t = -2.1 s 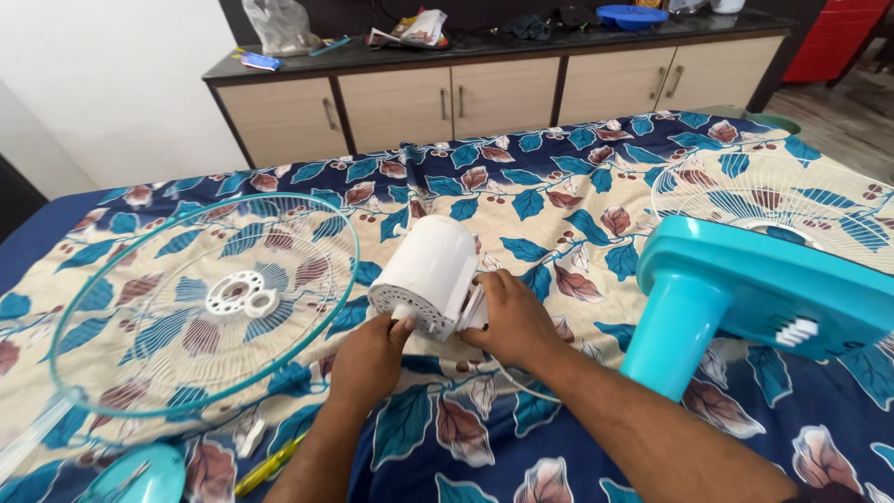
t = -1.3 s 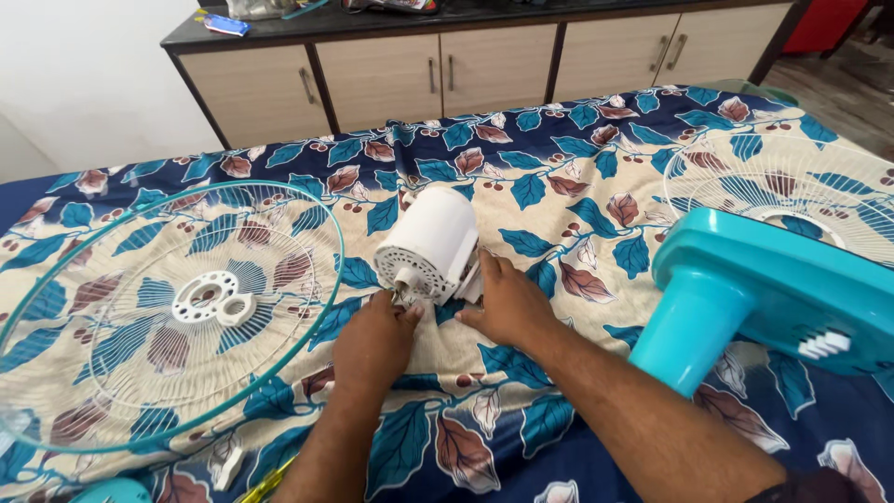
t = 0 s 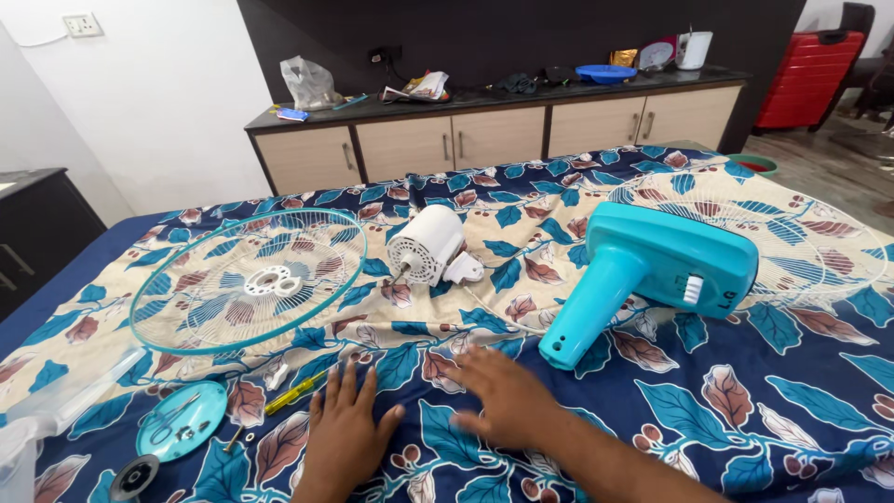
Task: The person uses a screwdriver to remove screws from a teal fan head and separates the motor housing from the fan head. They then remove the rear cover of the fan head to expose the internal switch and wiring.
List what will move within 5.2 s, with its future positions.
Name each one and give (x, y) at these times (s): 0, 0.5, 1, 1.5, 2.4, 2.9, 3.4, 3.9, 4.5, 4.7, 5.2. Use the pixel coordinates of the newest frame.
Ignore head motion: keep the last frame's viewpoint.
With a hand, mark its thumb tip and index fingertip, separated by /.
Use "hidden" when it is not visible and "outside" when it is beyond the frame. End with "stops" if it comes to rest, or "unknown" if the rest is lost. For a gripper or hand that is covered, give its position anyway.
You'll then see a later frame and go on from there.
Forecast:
teal fan base with black bottom cover: (659, 265) (659, 265) (659, 265) (649, 250) (617, 260) (528, 307) (534, 358) (481, 323) stops
yellow screwdriver: (298, 391) (298, 391) (298, 391) (298, 391) (298, 391) (298, 391) (298, 391) (298, 391) (298, 391) (298, 391) (319, 418)
small silver screw: hidden hidden hidden hidden hidden hidden (475, 436) (417, 364) (418, 379) stops
left hand: (400, 413)/(369, 366) (405, 449)/(375, 398) (464, 415)/(435, 373) (557, 372)/(512, 326) (564, 324)/(569, 292) (503, 374)/(482, 305) (449, 414)/(472, 345) (414, 367)/(395, 322) (441, 445)/(410, 391) (450, 463)/(413, 405) (321, 424)/(314, 400)
right hand: (454, 424)/(452, 370) (469, 463)/(455, 397) (552, 347)/(559, 330) (663, 295)/(707, 264) (580, 313)/(622, 301) (513, 395)/(508, 344) (580, 367)/(575, 318) (514, 316)/(526, 299) (519, 383)/(578, 321) (531, 388)/(587, 325) (535, 368)/(585, 329)

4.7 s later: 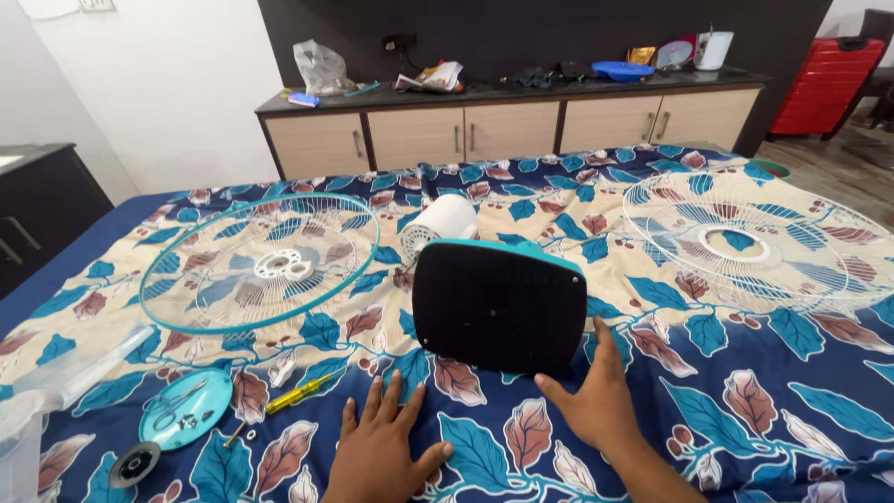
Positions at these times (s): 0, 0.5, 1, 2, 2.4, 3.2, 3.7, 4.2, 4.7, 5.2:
teal fan base with black bottom cover: (499, 306) (495, 309) (495, 309) (507, 308) (507, 308) (512, 308) (522, 313) stops
yellow screwdriver: (298, 395) (323, 387) (315, 398) (403, 375) (425, 381) (455, 399) (454, 405) (450, 407) (456, 406) (471, 403)
small silver screw: (425, 341) (425, 341) (425, 341) (425, 341) (425, 341) (425, 341) (425, 341) (425, 341) (425, 341) (447, 366)
left hand: (452, 446)/(417, 385) (325, 395)/(320, 372) (313, 399)/(315, 388) (409, 373)/(400, 361) (420, 386)/(411, 366) (438, 361)/(431, 328) (442, 358)/(446, 336) (438, 353)/(449, 338) (439, 353)/(451, 339) (442, 358)/(452, 348)
right hand: (540, 378)/(603, 319) (546, 358)/(601, 323) (537, 362)/(586, 327) (481, 396)/(498, 377) (411, 423)/(409, 400) (456, 398)/(443, 385) (450, 390)/(442, 398) (447, 397)/(438, 403) (448, 390)/(442, 403) (464, 376)/(456, 398)

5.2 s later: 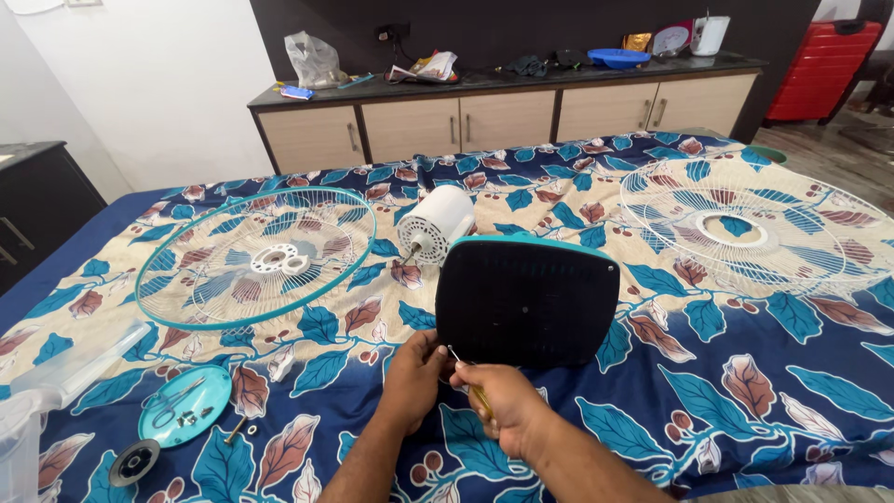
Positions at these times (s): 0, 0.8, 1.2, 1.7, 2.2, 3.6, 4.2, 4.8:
yellow screwdriver: (472, 387) (455, 397) (458, 366) (467, 369) (455, 397) (447, 400) (441, 401) (448, 391)
left hand: (442, 346)/(451, 337) (447, 349)/(459, 338) (446, 358)/(459, 337) (443, 368)/(459, 337) (444, 352)/(457, 335) (445, 350)/(459, 334) (443, 350)/(449, 336) (437, 347)/(452, 335)
right hand: (463, 364)/(456, 385) (454, 365)/(444, 384) (460, 361)/(457, 382) (460, 383)/(470, 388) (450, 366)/(444, 388) (451, 383)/(439, 384) (442, 410)/(429, 404) (442, 385)/(441, 394)

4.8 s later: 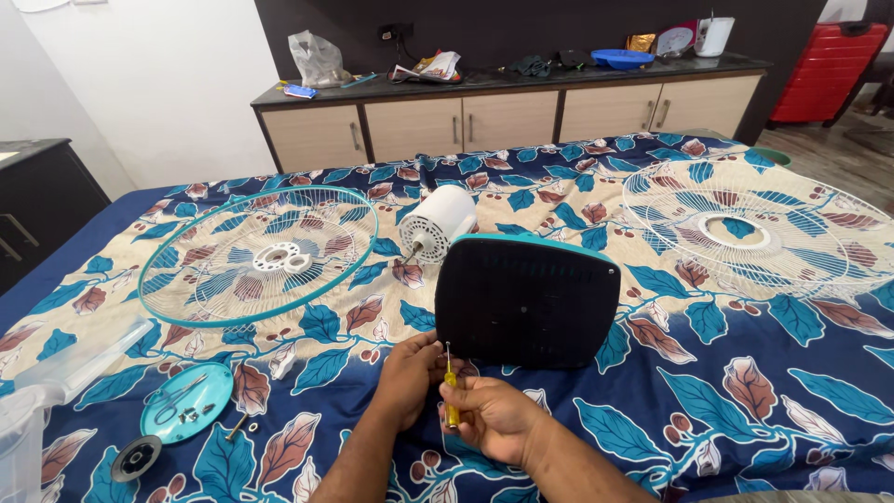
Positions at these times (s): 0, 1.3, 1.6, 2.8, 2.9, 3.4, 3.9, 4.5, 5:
yellow screwdriver: (451, 388) (446, 387) (441, 390) (443, 391) (443, 391) (439, 394) (430, 393) (437, 390) (442, 387)
left hand: (441, 345)/(456, 333) (449, 362)/(458, 334) (445, 359)/(456, 335) stops

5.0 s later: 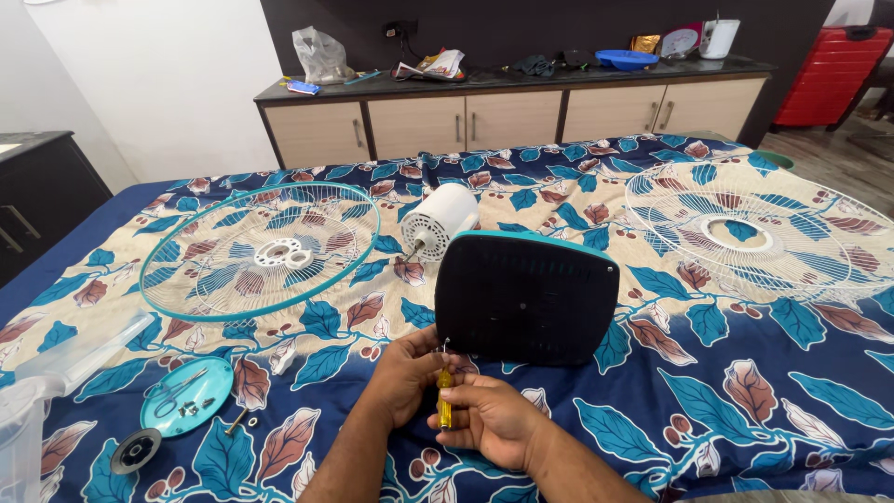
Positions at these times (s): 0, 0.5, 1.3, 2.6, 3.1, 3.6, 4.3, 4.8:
yellow screwdriver: (446, 388) (449, 390) (446, 387) (446, 386) (447, 385) (444, 386) (450, 401) (635, 326)
left hand: (447, 354)/(456, 330) (450, 357)/(457, 330) (448, 355)/(458, 333) (446, 357)/(458, 334) (443, 354)/(455, 333) (444, 357)/(458, 333) (439, 357)/(455, 332) (450, 347)/(429, 337)
right hand: (448, 387)/(441, 390) (446, 388)/(441, 388) (442, 385)/(437, 387) (441, 382)/(435, 389) (443, 381)/(440, 386) (449, 387)/(436, 384) (456, 395)/(444, 392) (607, 306)/(616, 319)

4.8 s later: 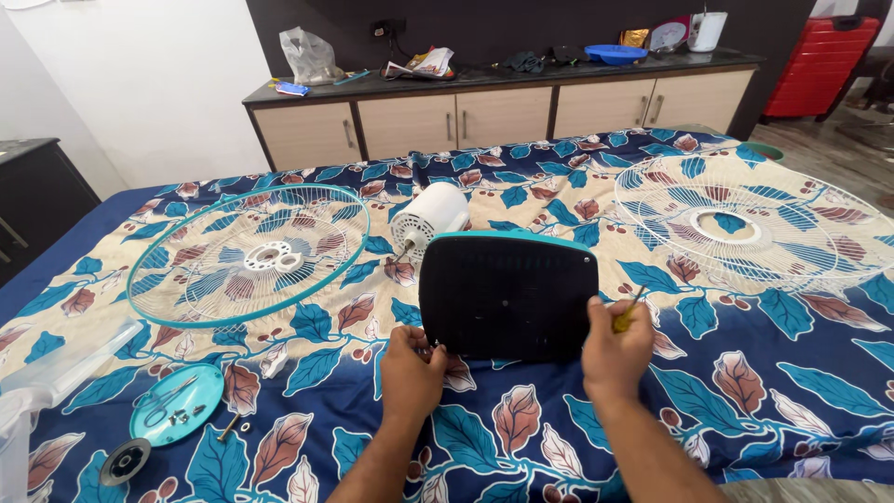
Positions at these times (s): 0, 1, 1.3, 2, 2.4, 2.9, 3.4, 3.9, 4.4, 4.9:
teal fan base with black bottom cover: (508, 296) (505, 294) (506, 294) (506, 294) (506, 292) (507, 295) (507, 295) (505, 296) (488, 297) (472, 300)
yellow screwdriver: (624, 317) (599, 315) (599, 315) (600, 313) (599, 314) (598, 313) (602, 316) (597, 319) (581, 322) (568, 326)
left hand: (441, 343)/(420, 334) (433, 332)/(425, 342) (432, 334)/(430, 352) (280, 372)/(271, 383) (270, 384)/(257, 391) (298, 387)/(254, 376) (307, 378)/(258, 355) (463, 360)/(432, 319) (442, 353)/(401, 321) (428, 344)/(390, 319)
right hand: (597, 298)/(606, 310) (580, 297)/(583, 318) (580, 298)/(583, 319) (580, 298)/(584, 322) (579, 298)/(581, 320) (581, 299)/(584, 321) (583, 299)/(584, 322) (577, 301)/(579, 315) (553, 316)/(559, 315) (540, 326)/(556, 327)

